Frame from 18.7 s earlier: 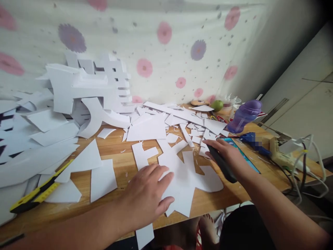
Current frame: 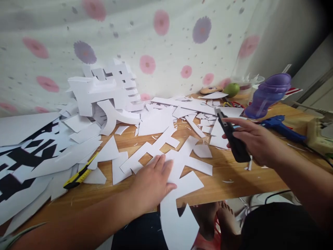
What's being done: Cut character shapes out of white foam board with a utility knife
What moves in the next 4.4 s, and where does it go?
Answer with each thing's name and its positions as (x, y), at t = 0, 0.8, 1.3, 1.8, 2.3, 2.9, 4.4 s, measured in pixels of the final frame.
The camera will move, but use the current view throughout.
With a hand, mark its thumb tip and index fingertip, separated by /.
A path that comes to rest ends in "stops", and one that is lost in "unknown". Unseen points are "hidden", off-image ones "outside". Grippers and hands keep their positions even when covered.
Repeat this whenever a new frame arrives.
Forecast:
black utility knife: (233, 138) (186, 136) (191, 142) (193, 143) (193, 146) (193, 146) (202, 146)
left hand: (174, 184)/(170, 162) (169, 206)/(171, 178) (170, 201)/(173, 177) (169, 206)/(174, 175) (167, 211)/(173, 177) (169, 206)/(173, 177) (165, 188)/(171, 176)
right hand: (230, 132)/(221, 121) (181, 143)/(176, 134) (182, 156)/(177, 146) (181, 158)/(171, 148) (180, 158)/(171, 153) (174, 157)/(168, 154) (183, 156)/(177, 153)

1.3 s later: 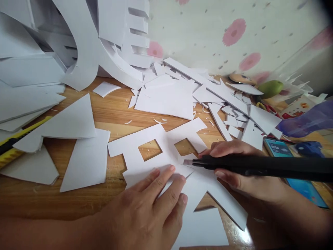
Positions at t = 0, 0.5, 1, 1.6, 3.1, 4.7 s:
black utility knife: (260, 166) (262, 169) (259, 174) (268, 177) (286, 183) (279, 171)
left hand: (178, 249)/(187, 200) outside/(192, 202) outside/(189, 201) outside/(186, 200) (171, 217)/(184, 199) unknown
right hand: (215, 174)/(213, 156) (209, 175)/(200, 156) (208, 174)/(198, 163) (201, 172)/(193, 164) (216, 174)/(207, 167) outside

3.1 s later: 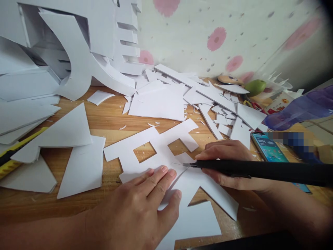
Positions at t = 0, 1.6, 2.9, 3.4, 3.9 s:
white foam board character cutout: (174, 170) hidden (184, 80) (144, 73) (185, 93)
black utility knife: (260, 170) (262, 162) (262, 162) (262, 162) hidden
small white foam offcut: hidden hidden (200, 155) (206, 134) hidden
right hand: (205, 169)/(197, 164) outside unknown

